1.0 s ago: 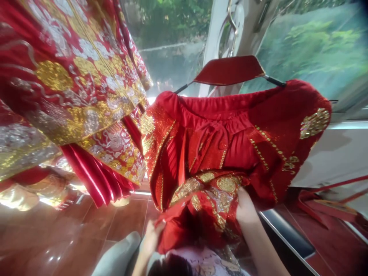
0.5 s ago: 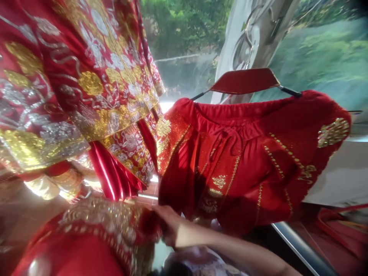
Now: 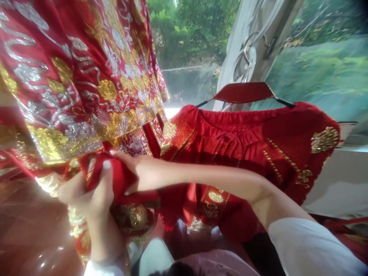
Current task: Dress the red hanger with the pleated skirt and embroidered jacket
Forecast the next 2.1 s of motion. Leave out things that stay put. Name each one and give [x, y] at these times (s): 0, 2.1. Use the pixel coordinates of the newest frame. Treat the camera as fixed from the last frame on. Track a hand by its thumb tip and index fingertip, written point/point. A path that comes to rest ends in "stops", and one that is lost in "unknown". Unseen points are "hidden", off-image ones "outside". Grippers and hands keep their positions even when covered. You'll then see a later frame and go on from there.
red jacket with gold embroidery: [109, 192] [171, 112]
right hand: [126, 197]/[111, 163] [192, 55]/[179, 61]

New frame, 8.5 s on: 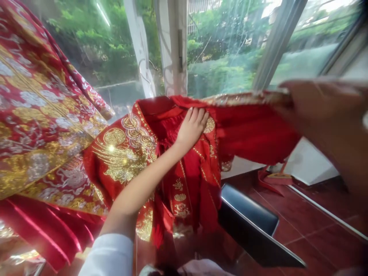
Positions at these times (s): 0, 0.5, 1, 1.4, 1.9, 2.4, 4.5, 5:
red jacket with gold embroidery: [152, 150] [169, 162] [173, 157] [172, 157] [172, 151] [167, 156] [174, 151] [167, 156]
left hand: [200, 124]/[207, 112] [172, 142]/[167, 145] [137, 95]/[131, 110] [120, 135]/[121, 133] [152, 165]/[130, 157] [151, 217]/[159, 209] [152, 220]/[153, 217] [197, 245]/[185, 231]
right hand: [273, 105]/[273, 101] [201, 143]/[197, 136] unknown

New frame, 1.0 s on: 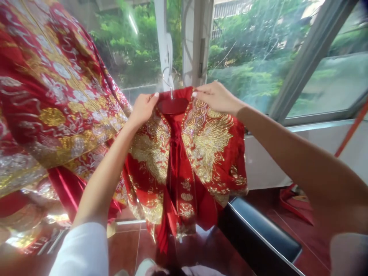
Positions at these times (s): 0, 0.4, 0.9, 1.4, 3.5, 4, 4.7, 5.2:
red jacket with gold embroidery: [184, 153] [183, 153] [183, 148] [178, 153] [185, 151] [178, 153] [174, 153] [175, 149]
left hand: [159, 95]/[152, 108] [140, 129]/[140, 127] [164, 159]/[145, 149] [159, 203]/[166, 198] [158, 210]/[159, 209] [198, 240]/[188, 226] [197, 237]/[181, 223] [194, 226]/[182, 216]

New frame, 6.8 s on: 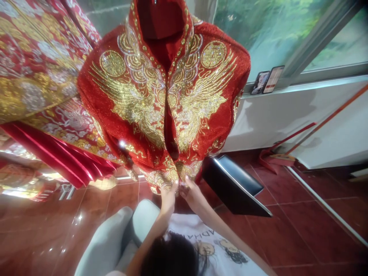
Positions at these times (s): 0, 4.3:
red jacket with gold embroidery: [167, 103] [165, 114]
left hand: [177, 179]/[170, 173] [112, 51]/[112, 60]
right hand: [182, 178]/[183, 179] [208, 94]/[211, 67]

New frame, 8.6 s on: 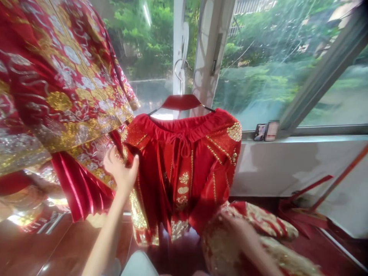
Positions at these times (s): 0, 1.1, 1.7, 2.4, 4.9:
red pleated skirt: [181, 169] [179, 170] [180, 178] [182, 171] [180, 188]
left hand: [139, 156]/[123, 148] [191, 225]/[187, 229] [181, 185]/[177, 186] [169, 155]/[171, 160] unknown

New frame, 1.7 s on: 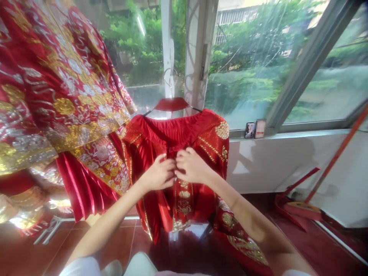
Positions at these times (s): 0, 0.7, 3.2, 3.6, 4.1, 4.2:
red pleated skirt: [175, 172] [177, 167] [176, 184] [169, 193] [161, 202] [156, 210]
red hanger with black arms: [171, 104] [171, 104] [171, 104] [171, 104] [171, 104] [166, 112]
left hand: [176, 178]/[172, 179] [164, 152]/[166, 156] unknown
right hand: [175, 172]/[178, 173] [172, 156]/[170, 161] [228, 128]/[225, 127] [207, 142]/[202, 138] [189, 128]/[178, 148] [174, 140]/[172, 150]

